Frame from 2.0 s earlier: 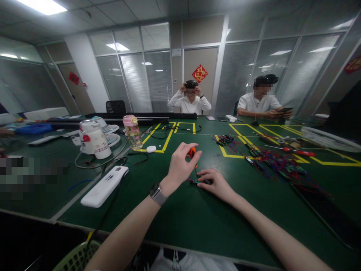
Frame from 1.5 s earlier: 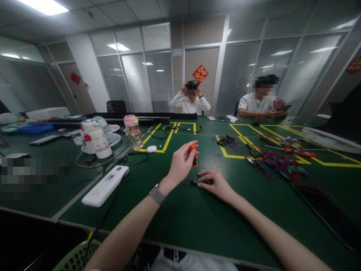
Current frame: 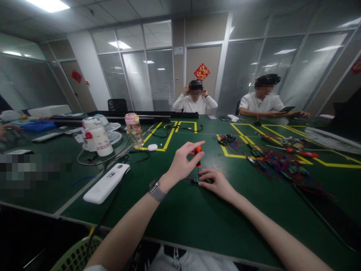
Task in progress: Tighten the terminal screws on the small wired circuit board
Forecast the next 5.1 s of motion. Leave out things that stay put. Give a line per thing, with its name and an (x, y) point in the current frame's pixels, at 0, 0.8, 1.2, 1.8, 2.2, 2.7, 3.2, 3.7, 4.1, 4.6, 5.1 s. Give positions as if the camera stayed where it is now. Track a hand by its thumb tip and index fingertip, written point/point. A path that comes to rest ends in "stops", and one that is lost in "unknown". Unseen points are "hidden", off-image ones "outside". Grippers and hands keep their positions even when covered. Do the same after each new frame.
left hand: (203, 153)/(205, 143) (205, 154)/(207, 150) (203, 153)/(207, 145) (205, 150)/(210, 144) (206, 155)/(211, 148) (205, 153)/(210, 146) (204, 154)/(207, 146) (203, 154)/(207, 142) (208, 156)/(210, 146) stops

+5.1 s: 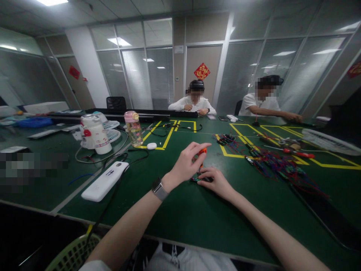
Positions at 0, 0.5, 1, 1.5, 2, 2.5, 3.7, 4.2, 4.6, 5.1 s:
left hand: (206, 154)/(211, 146) (201, 151)/(206, 140) (203, 151)/(207, 141) (203, 150)/(207, 144) (205, 152)/(205, 146) (203, 152)/(205, 144) (203, 150)/(207, 145) (204, 152)/(208, 145) (203, 150)/(206, 145) (200, 151)/(206, 143)

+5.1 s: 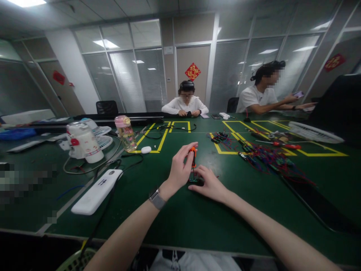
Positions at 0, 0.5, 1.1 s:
right hand: (191, 189)/(191, 174) (194, 183)/(192, 182) (195, 183)/(193, 181)

